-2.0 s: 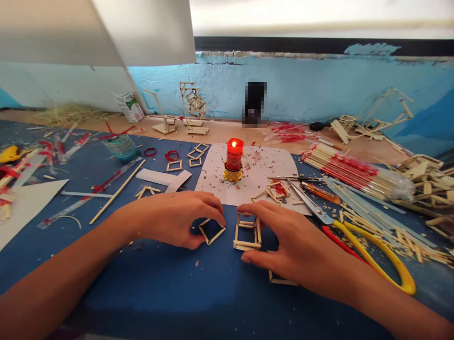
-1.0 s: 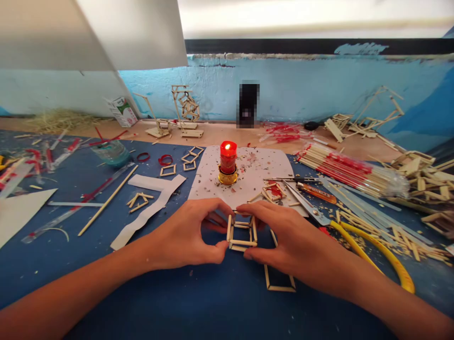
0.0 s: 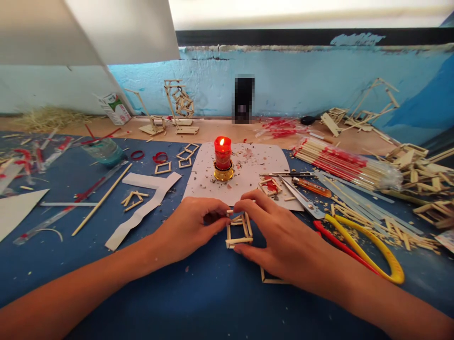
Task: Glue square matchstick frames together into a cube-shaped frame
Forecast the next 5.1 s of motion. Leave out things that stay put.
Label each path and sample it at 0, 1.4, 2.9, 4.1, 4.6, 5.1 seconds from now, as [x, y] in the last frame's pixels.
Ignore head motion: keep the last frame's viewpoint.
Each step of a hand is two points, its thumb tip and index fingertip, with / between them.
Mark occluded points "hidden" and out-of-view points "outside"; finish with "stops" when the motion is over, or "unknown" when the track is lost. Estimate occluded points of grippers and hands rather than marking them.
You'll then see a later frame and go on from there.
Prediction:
matchstick cube frame: [239, 230] [232, 228] [225, 241] [229, 243] stops
left hand: [231, 221]/[236, 221] [229, 247]/[226, 223] [237, 276]/[233, 214] [234, 261]/[234, 232] [235, 257]/[233, 230] [237, 260]/[237, 236]
right hand: [241, 243]/[231, 217] [238, 222]/[233, 227] [246, 237]/[254, 245] [228, 239]/[236, 239] [224, 237]/[236, 239] [222, 237]/[235, 240]

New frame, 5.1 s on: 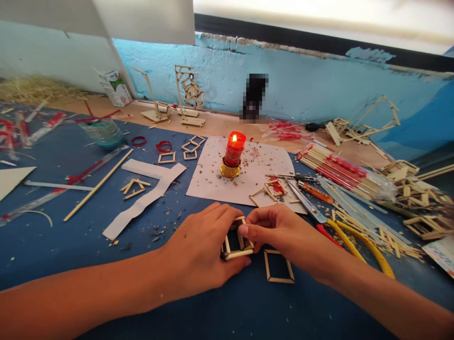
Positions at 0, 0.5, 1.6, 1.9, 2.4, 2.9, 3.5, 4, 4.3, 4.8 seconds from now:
matchstick cube frame: [238, 239] [236, 249] [234, 244] [234, 244] [234, 244] stops
left hand: [244, 257]/[244, 233] [220, 272]/[244, 231] [239, 234]/[237, 241] [239, 233]/[237, 240] stops
right hand: [234, 232]/[244, 237] [237, 237]/[243, 239] [234, 235]/[240, 242] [234, 233]/[241, 240] [237, 241]/[243, 242] [235, 240]/[240, 240] [236, 236]/[241, 239] [282, 204]/[270, 201] [292, 236]/[284, 232] [299, 238]/[293, 238]

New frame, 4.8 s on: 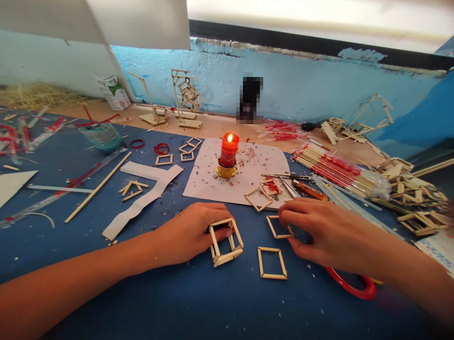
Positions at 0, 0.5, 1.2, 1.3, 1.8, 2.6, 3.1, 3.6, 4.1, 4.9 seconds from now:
matchstick cube frame: [226, 242] [226, 243] [227, 244] [226, 243] [226, 242] [227, 244] [228, 232] [228, 234] [229, 235] [231, 236]
square matchstick frame: [279, 227] [227, 236] [228, 236] [228, 236] [234, 230] [258, 224] stops
left hand: [233, 229]/[234, 238] [233, 231]/[241, 236] [234, 230]/[234, 239] [233, 231]/[233, 240] [232, 232]/[232, 241] [230, 231]/[233, 239] [226, 222]/[227, 224] [219, 244]/[218, 236] [224, 245]/[217, 240] [223, 224]/[214, 235]
right hand: [293, 236]/[287, 237] [243, 248]/[219, 232] [244, 248]/[221, 237] [244, 247]/[222, 236] [251, 237]/[235, 227] [248, 252]/[243, 265] [236, 220]/[242, 242] [236, 218]/[246, 238] [236, 218]/[240, 236] [233, 219]/[244, 237]

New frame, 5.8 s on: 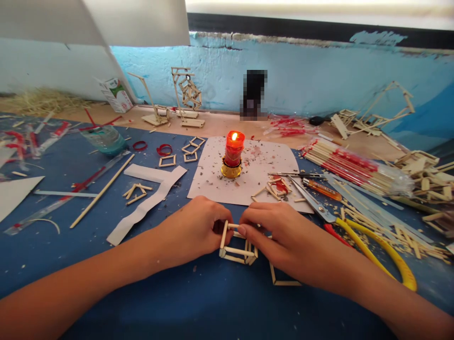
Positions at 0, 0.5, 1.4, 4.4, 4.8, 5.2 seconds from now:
right hand: [241, 228]/[251, 246] [283, 187]/[275, 192] [304, 193]/[297, 199] [444, 208]/[438, 219] [365, 262]/[357, 244] [377, 263]/[371, 250]

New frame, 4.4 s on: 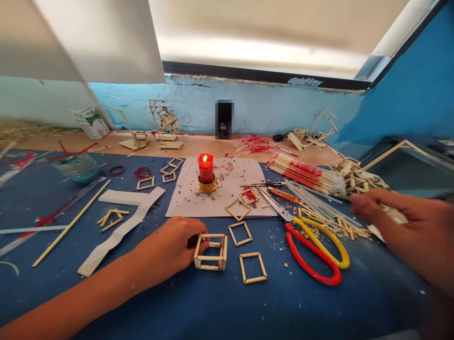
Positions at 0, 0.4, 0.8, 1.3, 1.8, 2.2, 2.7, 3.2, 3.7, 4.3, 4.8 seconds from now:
short translucent glue stick: [279, 217] [279, 217] [279, 217] [279, 217] [279, 217] [279, 217] [249, 220] [267, 228] [222, 225] [222, 230] [220, 230]
right hand: [347, 201]/[351, 209] [316, 252]/[312, 239] [325, 251]/[323, 241] [279, 235]/[268, 227] [273, 231]/[268, 214] [263, 223]/[265, 230] [259, 223]/[254, 224] [279, 231]/[275, 234] [218, 236]/[225, 247] [215, 237]/[221, 254] [215, 236]/[221, 252]

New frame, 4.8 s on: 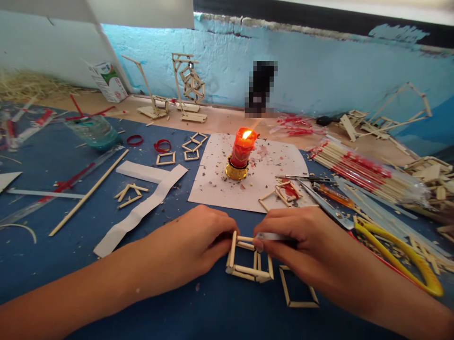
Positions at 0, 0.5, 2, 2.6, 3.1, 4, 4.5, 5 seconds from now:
matchstick cube frame: [250, 257] [250, 256] [252, 242] [246, 240] [244, 240] [246, 244] [243, 244] [245, 238]
short translucent glue stick: [270, 236] [269, 237] [278, 220] [277, 223] [274, 256] [276, 266] [276, 267] [292, 265]
left hand: [234, 242]/[232, 259] [221, 261]/[227, 260] [243, 261]/[252, 223] [237, 254]/[247, 217] [231, 252]/[245, 213] [220, 258]/[251, 211] [223, 260]/[233, 254] [220, 271]/[241, 242]
right hand: [254, 237]/[263, 261] [255, 238]/[263, 260] [268, 229]/[296, 244] [267, 234]/[284, 250] [277, 255]/[261, 263] [277, 254]/[249, 251] [276, 257]/[254, 255] [279, 263]/[279, 255]

